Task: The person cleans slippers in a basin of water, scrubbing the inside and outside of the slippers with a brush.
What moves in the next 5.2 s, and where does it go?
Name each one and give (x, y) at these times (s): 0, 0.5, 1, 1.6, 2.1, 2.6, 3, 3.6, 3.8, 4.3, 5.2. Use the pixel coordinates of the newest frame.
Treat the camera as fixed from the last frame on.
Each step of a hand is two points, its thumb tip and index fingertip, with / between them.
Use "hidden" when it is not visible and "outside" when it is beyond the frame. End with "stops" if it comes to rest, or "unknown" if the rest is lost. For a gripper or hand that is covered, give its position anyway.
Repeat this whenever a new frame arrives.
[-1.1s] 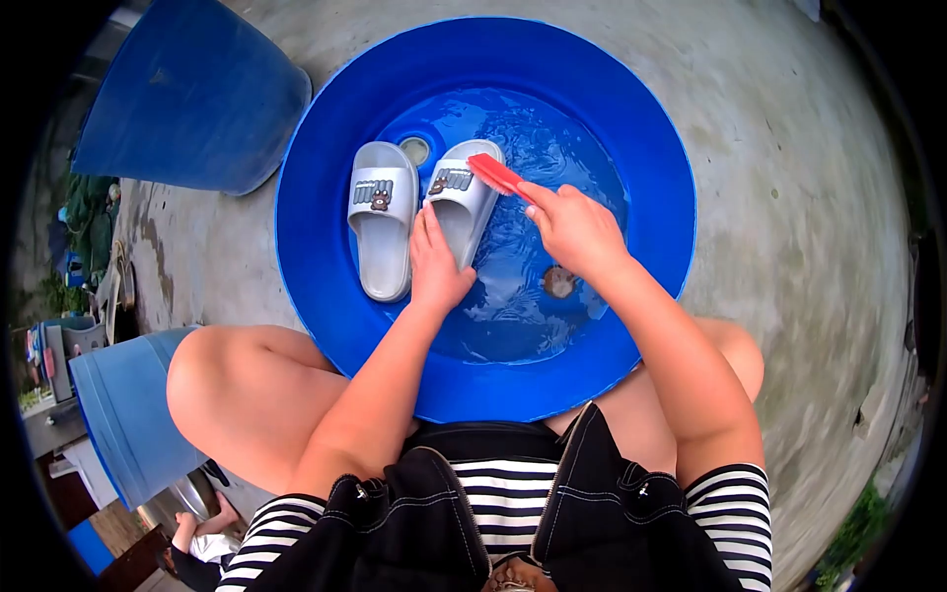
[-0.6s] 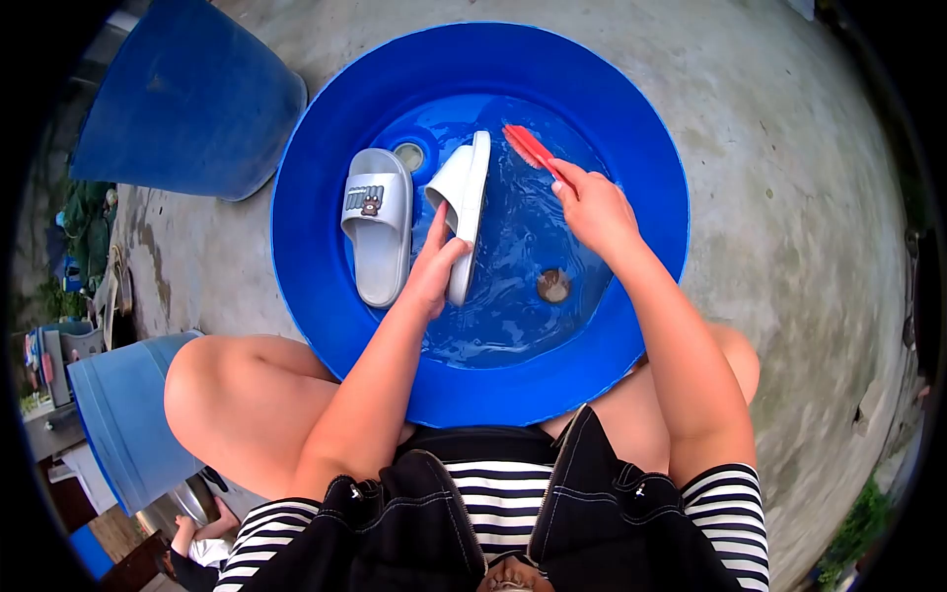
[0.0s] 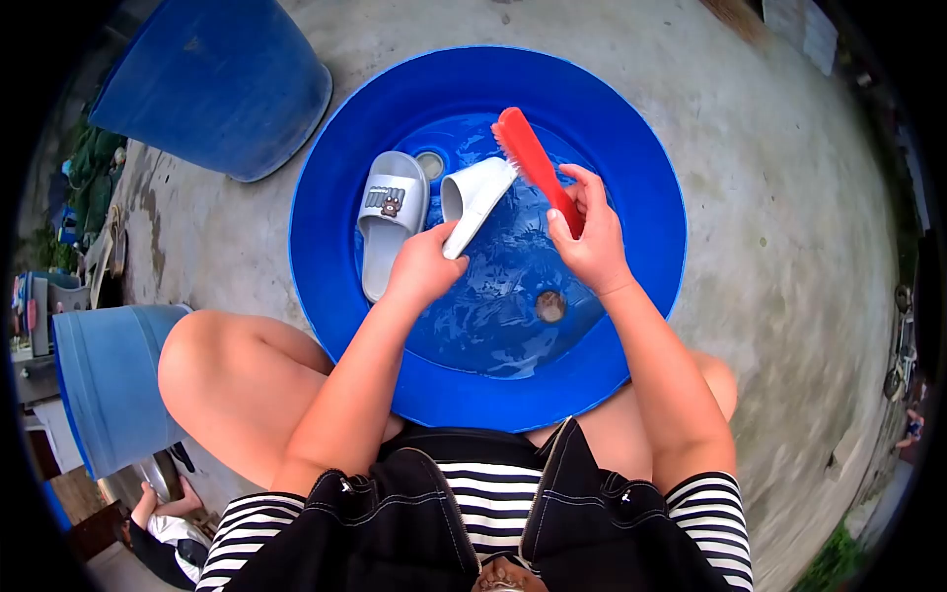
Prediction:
light grey slipper with bear print: (475, 200) (480, 202) (483, 207) (483, 196) (492, 190) (474, 186) (465, 189) (463, 179) (455, 172) (474, 204) (498, 215)
red scrubbing brush: (536, 166) (476, 251) (530, 204) (500, 209) (476, 222) (493, 214) (508, 212) (537, 198) (495, 200) (561, 185) (512, 216)
left hand: (462, 256)/(457, 225) (456, 252)/(447, 239) (456, 246)/(445, 231) (447, 241)/(440, 232) (458, 228)/(439, 214) (467, 234)/(458, 212) (470, 236)/(466, 218) (459, 228)/(456, 197) (464, 222)/(456, 191) (446, 262)/(474, 219) (477, 262)/(456, 228)
right hand: (553, 210)/(559, 172) (512, 277)/(491, 256) (555, 233)/(545, 210) (534, 240)/(521, 211) (512, 265)/(498, 231) (538, 262)/(520, 225) (548, 262)/(535, 225) (561, 233)/(553, 209) (536, 256)/(518, 216) (580, 220)/(577, 192) (521, 242)/(524, 225)

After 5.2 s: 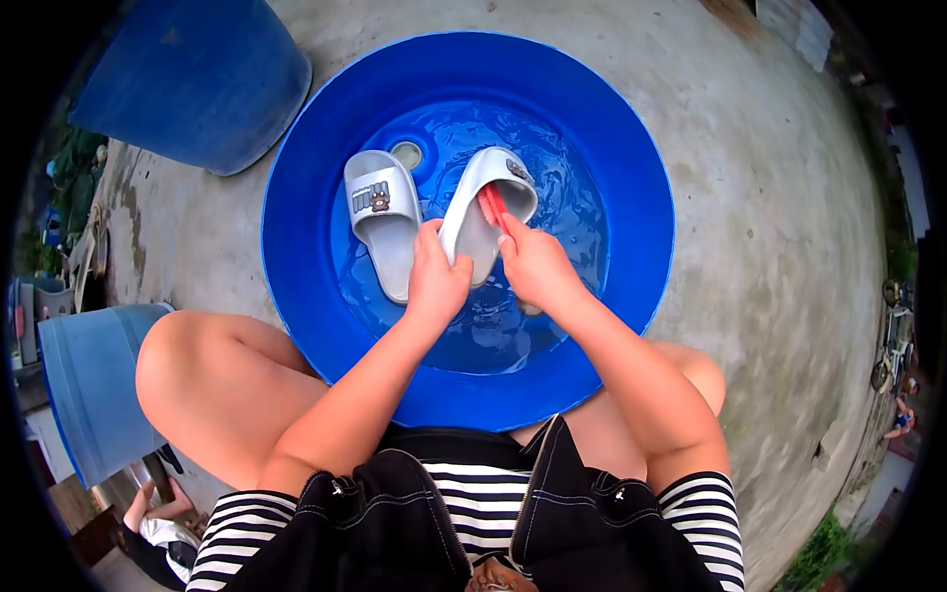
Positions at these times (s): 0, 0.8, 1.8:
left hand: (460, 256)/(438, 221) (466, 262)/(446, 221) (446, 234)/(429, 218)
right hand: (505, 236)/(507, 218) (512, 225)/(508, 219) (499, 292)/(510, 238)

